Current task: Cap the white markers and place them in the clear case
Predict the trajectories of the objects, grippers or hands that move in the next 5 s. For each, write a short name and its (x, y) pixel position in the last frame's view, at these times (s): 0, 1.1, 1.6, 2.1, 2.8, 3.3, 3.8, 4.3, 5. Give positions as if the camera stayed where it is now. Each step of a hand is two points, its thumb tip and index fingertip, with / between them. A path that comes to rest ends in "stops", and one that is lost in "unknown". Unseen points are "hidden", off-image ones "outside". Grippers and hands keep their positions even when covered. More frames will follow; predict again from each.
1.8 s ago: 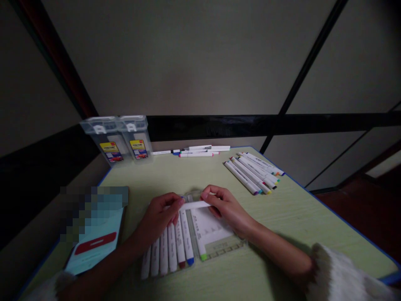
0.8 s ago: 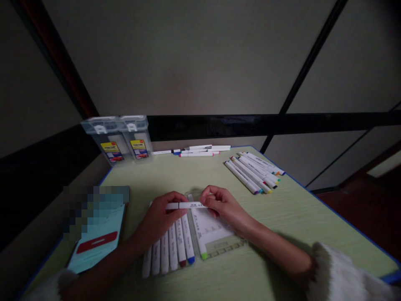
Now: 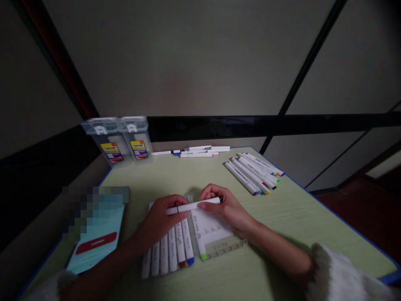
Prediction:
white marker with black ends: (194, 206) (192, 205) (192, 201) (198, 196) (198, 203) (198, 203) (194, 209) (198, 221) (202, 223)
left hand: (187, 212)/(190, 210) (187, 213)/(190, 212) (187, 207)/(189, 206) (184, 201)/(187, 204) (180, 196)/(176, 201) (178, 194)/(173, 203) (178, 195)/(175, 193) (181, 202)/(188, 193) (184, 210)/(193, 194)
right hand: (198, 205)/(204, 202) (200, 200)/(203, 199) (205, 194)/(208, 195) (211, 191)/(214, 193) (218, 211)/(214, 211) (218, 210)/(215, 210) (214, 234)/(203, 230) (213, 270)/(198, 242) (210, 249)/(204, 247)

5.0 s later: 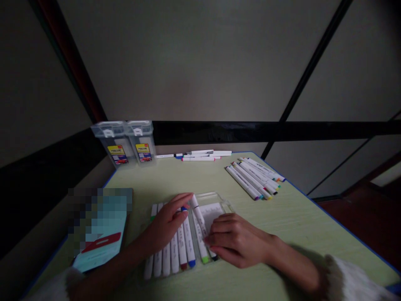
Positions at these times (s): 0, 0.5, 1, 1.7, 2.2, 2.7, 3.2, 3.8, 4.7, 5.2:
white marker with pink ends: (199, 159) (199, 159) (199, 159) (199, 159) (199, 159) (199, 159) (198, 160) (198, 161) (206, 192) (205, 200)
left hand: (186, 212)/(196, 197) (188, 215)/(195, 195) (188, 216)/(195, 198) (187, 213)/(195, 205) (186, 215)/(195, 210) (185, 215)/(195, 211) (186, 215)/(194, 213) (186, 215)/(194, 215) (183, 197)/(185, 211) (185, 198)/(183, 212)
right hand: (211, 252)/(206, 250) (214, 236)/(198, 235) (212, 234)/(199, 232) (214, 229)/(202, 230) (217, 178)/(211, 178) (209, 163)/(209, 158) (207, 165)/(208, 161) (208, 165)/(209, 165) (231, 177)/(235, 187) (231, 183)/(234, 195)

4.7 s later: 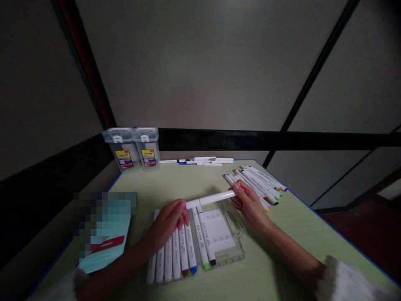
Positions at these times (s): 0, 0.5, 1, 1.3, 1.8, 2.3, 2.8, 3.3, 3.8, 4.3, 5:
white marker with pink ends: (210, 199) (209, 207) (211, 206) (212, 206) (213, 205) (212, 207) (212, 208) (208, 206) (208, 206) (208, 205) (208, 209)
left hand: (187, 202)/(188, 217) (189, 203)/(186, 218) (187, 206)/(181, 223) (189, 207)/(184, 222) (189, 209)/(184, 221) (189, 214)/(187, 219) (192, 220)/(188, 220) (189, 209)/(187, 215) (189, 208)/(188, 217) (189, 207)/(190, 214) (190, 212)/(193, 212)
right hand: (234, 185)/(237, 195) (234, 191)/(236, 203) (232, 189)/(230, 203) (231, 190)/(230, 204) (231, 190)/(229, 204) (231, 189)/(229, 202) (231, 189)/(229, 204) (225, 193)/(228, 205) (222, 197)/(225, 202) (222, 199)/(223, 202) (226, 192)/(222, 207)

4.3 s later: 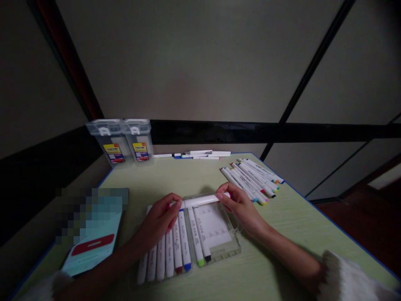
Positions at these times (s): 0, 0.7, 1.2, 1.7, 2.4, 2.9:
right hand: (217, 193)/(218, 196) (221, 186)/(217, 201) (217, 190)/(219, 201) (216, 192)/(218, 202) (217, 190)/(219, 202) (216, 191)/(220, 208)

